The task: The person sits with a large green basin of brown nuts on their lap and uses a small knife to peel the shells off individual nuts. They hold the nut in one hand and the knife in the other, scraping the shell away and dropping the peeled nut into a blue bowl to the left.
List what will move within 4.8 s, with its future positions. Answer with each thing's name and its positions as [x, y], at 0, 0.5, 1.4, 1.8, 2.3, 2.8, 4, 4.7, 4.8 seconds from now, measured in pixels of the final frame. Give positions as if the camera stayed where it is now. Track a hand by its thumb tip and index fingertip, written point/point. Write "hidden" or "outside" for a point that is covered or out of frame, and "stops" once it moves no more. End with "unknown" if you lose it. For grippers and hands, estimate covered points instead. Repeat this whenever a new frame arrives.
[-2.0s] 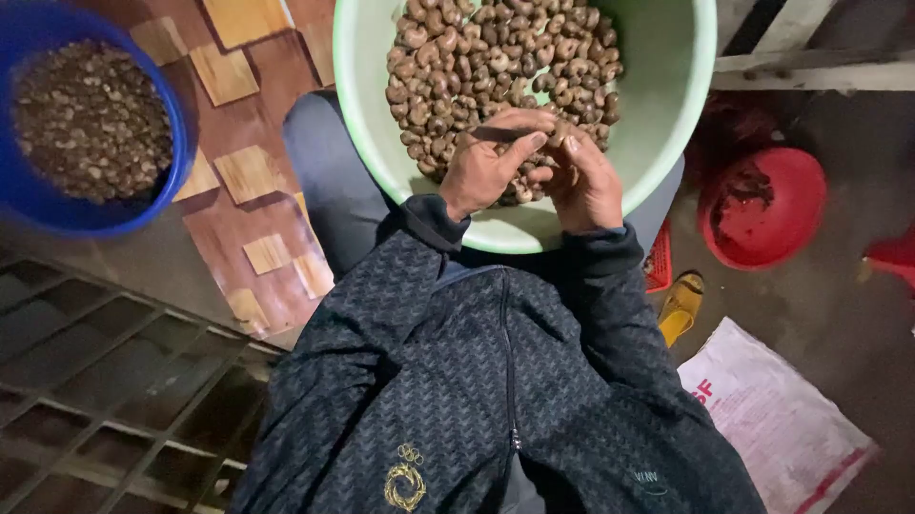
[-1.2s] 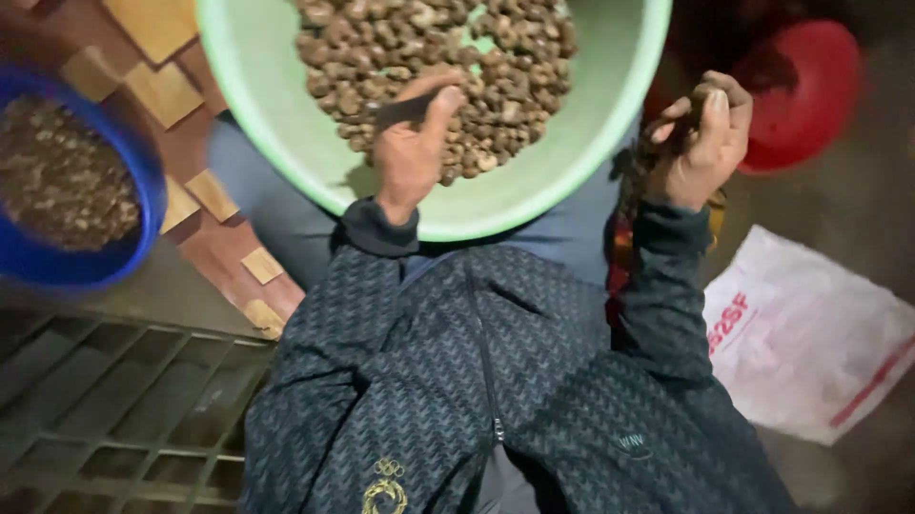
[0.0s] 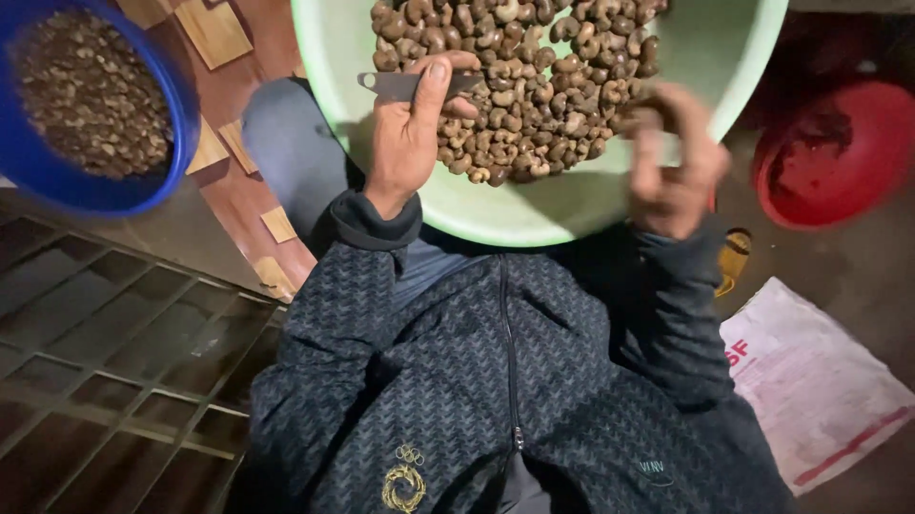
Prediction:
small dark metal knife: [410, 86] [402, 85] [466, 148] [456, 149] [457, 155] [457, 163] [455, 154] stops
left hand: [438, 82]/[469, 61] [432, 79]/[466, 100] [494, 138]/[515, 118] [483, 140]/[503, 117] [481, 144]/[500, 122] [490, 152]/[508, 131] [486, 140]/[502, 119] [479, 143]/[499, 122] [479, 142]/[499, 122]
right hand: [651, 121]/[651, 89] [499, 117]/[487, 98] [513, 148]/[526, 114] [523, 143]/[531, 114] [530, 138]/[541, 112] [529, 134]/[530, 101] [520, 138]/[532, 115] stops

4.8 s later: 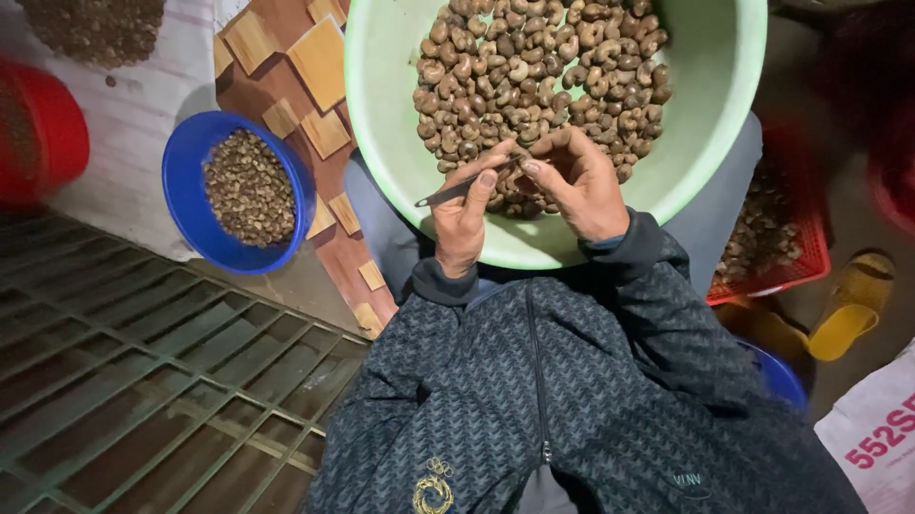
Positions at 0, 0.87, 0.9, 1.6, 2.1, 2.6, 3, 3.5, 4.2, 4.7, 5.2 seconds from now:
small dark metal knife: [466, 187] [469, 188] [470, 189] [470, 191] [466, 188] [464, 183] [466, 180] [450, 178] [425, 175] [441, 170] [472, 178]
brown cashew nut: [520, 156] [524, 162] [523, 162] [524, 163] [525, 163] [658, 148] hidden hidden hidden hidden hidden
brown cashew nut: hidden hidden hidden hidden hidden hidden hidden hidden hidden [520, 153] [536, 162]
left hand: [488, 175]/[503, 157] [491, 175]/[507, 160] [496, 177]/[511, 162] [496, 179]/[513, 163] [491, 173]/[504, 155] [492, 179]/[499, 152] [488, 178]/[492, 149] [476, 166]/[487, 152] [443, 161]/[456, 141] [459, 153]/[466, 135] [498, 161]/[518, 151]
right hand: [524, 167]/[529, 148] [527, 167]/[528, 140] [528, 166]/[529, 139] [524, 171]/[526, 138] [523, 169]/[524, 134] [645, 157]/[664, 129] [805, 322]/[808, 331] [773, 370]/[790, 372] [536, 141]/[516, 120] [520, 162]/[521, 154] [539, 170]/[537, 147]

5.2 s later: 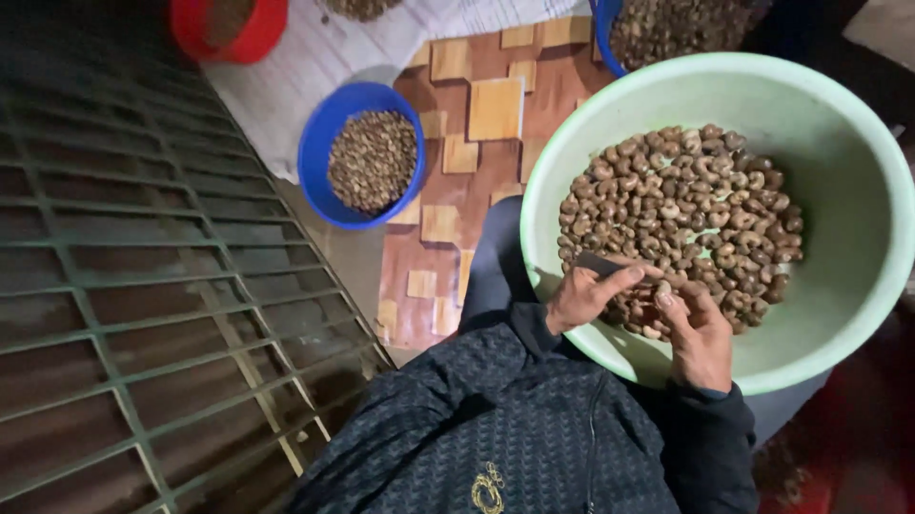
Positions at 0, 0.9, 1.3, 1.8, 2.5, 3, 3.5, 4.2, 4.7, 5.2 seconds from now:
small dark metal knife: [610, 268] [624, 279] [629, 280] stops
brown cashew nut: [663, 287] [683, 287] [679, 289] [676, 289] [683, 285] [692, 289] [686, 292] [689, 290] [689, 286] [687, 283]
left hand: [642, 270]/[660, 271] [666, 284]/[680, 282] [662, 282]/[676, 276] [670, 280]/[685, 276] [665, 278]/[683, 273] [676, 286]/[690, 280] [677, 288]/[691, 280] [677, 284]/[695, 277] [671, 284]/[691, 274] [666, 276]/[686, 268]
right hand: [664, 295]/[670, 277] [679, 297]/[692, 275] [680, 301]/[686, 280] [671, 300]/[684, 280] [690, 301]/[690, 271] [689, 301]/[699, 276] [686, 299]/[695, 284] [687, 296]/[695, 284] [700, 292]/[698, 288] [698, 290]/[693, 287]

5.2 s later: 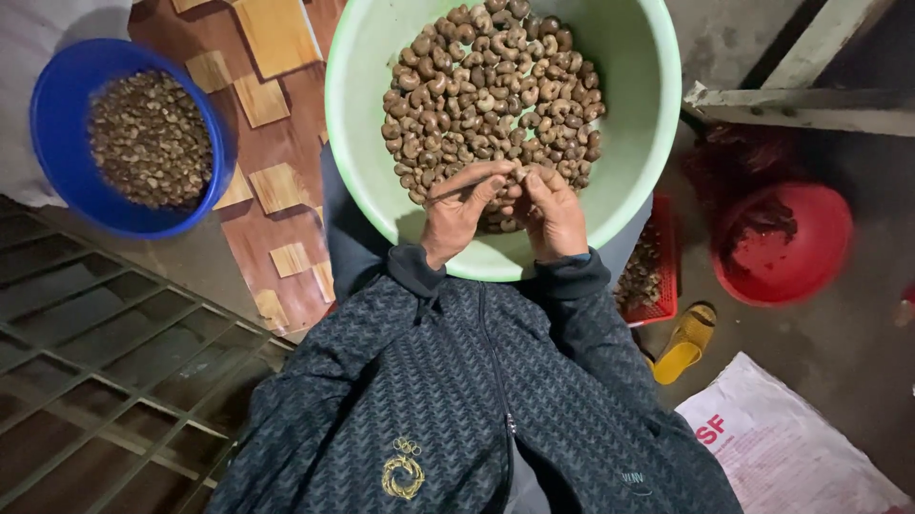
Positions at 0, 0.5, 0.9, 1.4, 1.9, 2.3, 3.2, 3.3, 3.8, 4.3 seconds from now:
small dark metal knife: [469, 188] [471, 188] [472, 187] [471, 187] [474, 188] [471, 188] [471, 197] [469, 198] [457, 193] [396, 194]
left hand: [494, 175]/[508, 161] [501, 179]/[512, 167] [503, 176]/[517, 165] [505, 177]/[519, 169] [505, 178]/[518, 167] [504, 179]/[518, 169] [505, 196]/[512, 195] [506, 201]/[512, 199] [495, 192]/[502, 188] [428, 189]/[439, 168]
right hand: [530, 175]/[526, 173] [521, 184]/[526, 167] [521, 182]/[524, 162] [526, 181]/[531, 162] [526, 182]/[529, 160] [515, 186]/[523, 167] [678, 305]/[677, 305] [663, 353]/[663, 358] [649, 380]/[674, 374] [522, 135]/[513, 113]

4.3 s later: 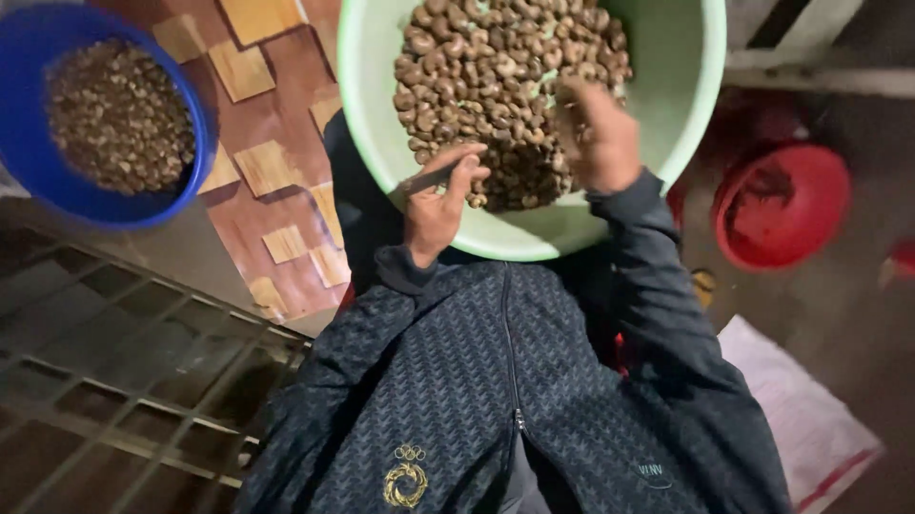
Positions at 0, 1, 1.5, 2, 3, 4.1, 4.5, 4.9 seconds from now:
small dark metal knife: [435, 177] [471, 179] [481, 183] [492, 188] [484, 183] [487, 187] stops
brown cashew nut: hidden [529, 164] [528, 178] stops
left hand: [471, 171]/[480, 147] [505, 172]/[518, 161] [514, 178]/[525, 170] [523, 185]/[533, 174] [513, 174]/[529, 165] [519, 181]/[530, 170] stops
right hand: [565, 109]/[559, 85] [525, 179]/[533, 145] [521, 189]/[530, 159] [520, 190]/[530, 162] [528, 186]/[529, 158] stops

